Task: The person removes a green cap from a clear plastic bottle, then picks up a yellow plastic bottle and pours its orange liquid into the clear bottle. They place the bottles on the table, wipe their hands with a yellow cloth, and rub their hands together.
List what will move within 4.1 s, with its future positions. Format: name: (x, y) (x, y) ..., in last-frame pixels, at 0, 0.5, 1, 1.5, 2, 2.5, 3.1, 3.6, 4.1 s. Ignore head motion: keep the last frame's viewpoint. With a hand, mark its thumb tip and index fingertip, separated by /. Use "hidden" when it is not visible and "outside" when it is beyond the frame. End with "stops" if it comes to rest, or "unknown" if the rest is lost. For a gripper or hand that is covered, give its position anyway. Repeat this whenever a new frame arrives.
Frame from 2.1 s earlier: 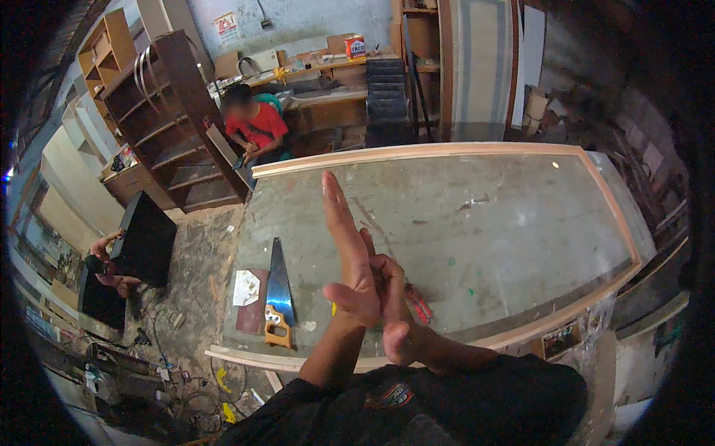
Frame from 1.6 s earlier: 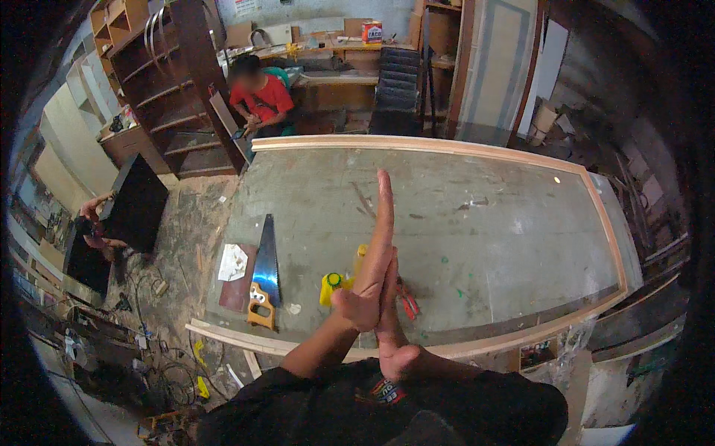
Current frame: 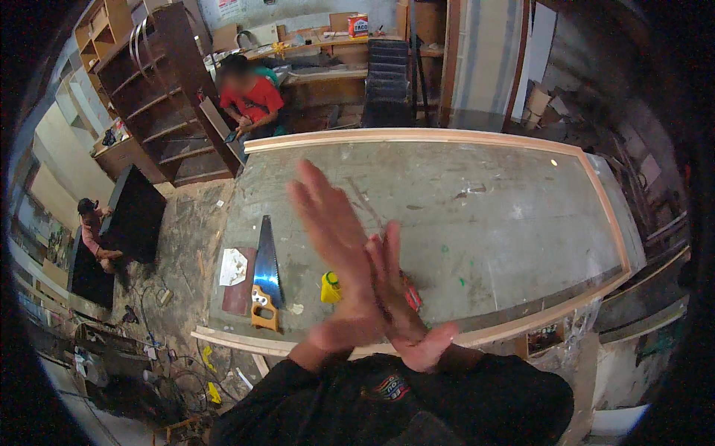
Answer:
left hand: (310, 337)/(271, 179) (428, 376)/(445, 248) (357, 310)/(279, 168) (353, 261)/(307, 128) (424, 335)/(410, 197) (201, 249)/(245, 128) (416, 391)/(440, 243) (295, 335)/(335, 178) (366, 374)/(445, 236)
right hand: (464, 336)/(363, 250) (545, 233)/(476, 144) (414, 346)/(341, 201) (471, 282)/(367, 222) (497, 204)/(419, 137) (379, 344)/(316, 227) (536, 219)/(469, 119) (407, 373)/(352, 186) (563, 297)/(480, 143)

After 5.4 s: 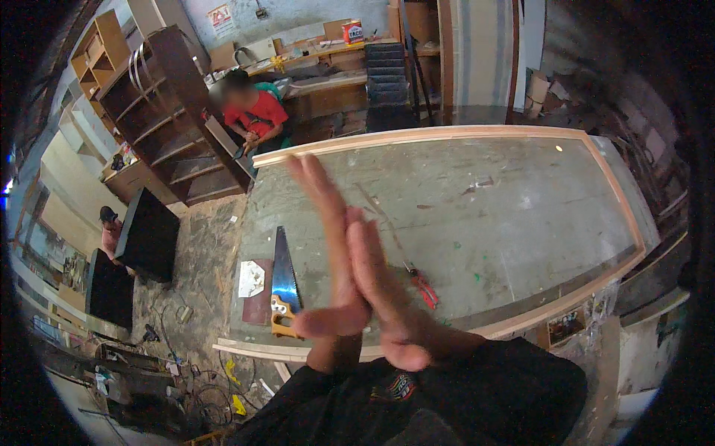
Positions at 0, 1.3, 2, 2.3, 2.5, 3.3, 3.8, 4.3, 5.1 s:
right hand: (388, 372)/(346, 221) (374, 376)/(313, 258) (487, 274)/(446, 163) (568, 241)/(520, 140) (575, 284)/(535, 150) (403, 362)/(349, 236) (561, 259)/(489, 132) (548, 244)/(450, 132) (485, 263)/(363, 199)

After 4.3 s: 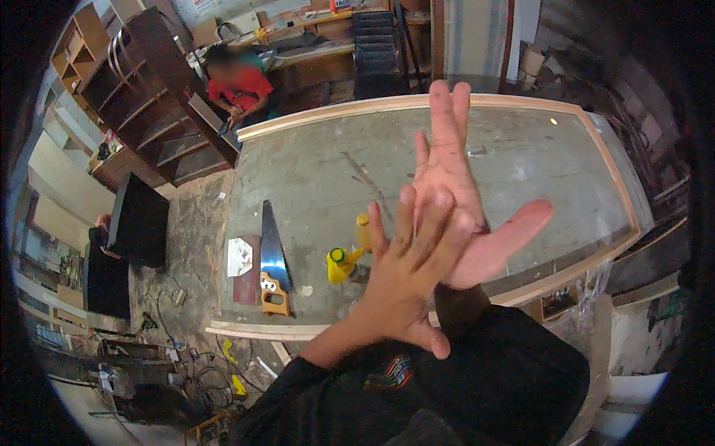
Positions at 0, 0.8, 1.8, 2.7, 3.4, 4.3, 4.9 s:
left hand: (445, 368)/(459, 212) (187, 173)/(219, 103) (438, 328)/(463, 245) (423, 268)/(417, 263) (255, 273)/(381, 203) (315, 325)/(423, 346) (381, 324)/(370, 294)
right hand: (556, 224)/(443, 94) (484, 242)/(346, 169) (580, 158)/(513, 88) (460, 212)/(399, 158) (371, 238)/(396, 153) (415, 347)/(411, 338) (405, 307)/(394, 288)

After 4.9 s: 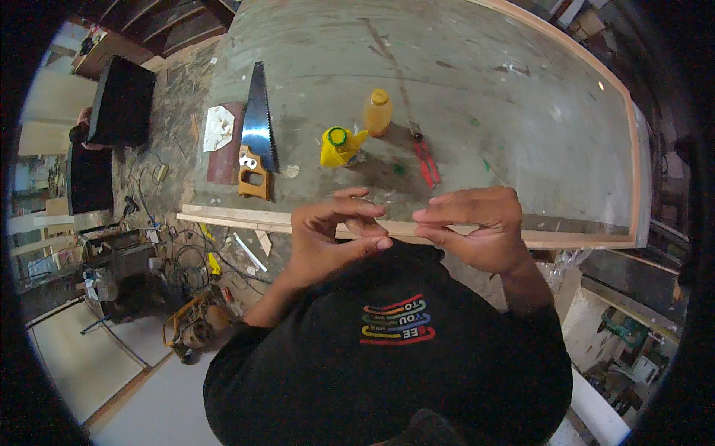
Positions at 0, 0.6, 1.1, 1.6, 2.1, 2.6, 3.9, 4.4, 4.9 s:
left hand: (382, 245)/(376, 204) (364, 229)/(365, 203) (389, 193)/(389, 157) (370, 178)/(381, 152) (353, 182)/(405, 117) (404, 305)/(543, 138) (328, 243)/(390, 89) (283, 260)/(440, 34) (146, 339)/outside
right hand: (420, 235)/(416, 210) (441, 202)/(425, 166) (409, 189)/(411, 165) (417, 178)/(423, 179) (426, 186)/(408, 194) (463, 202)/(419, 127) (448, 191)/(417, 83) (413, 181)/(454, 58) (385, 233)/(385, 80)

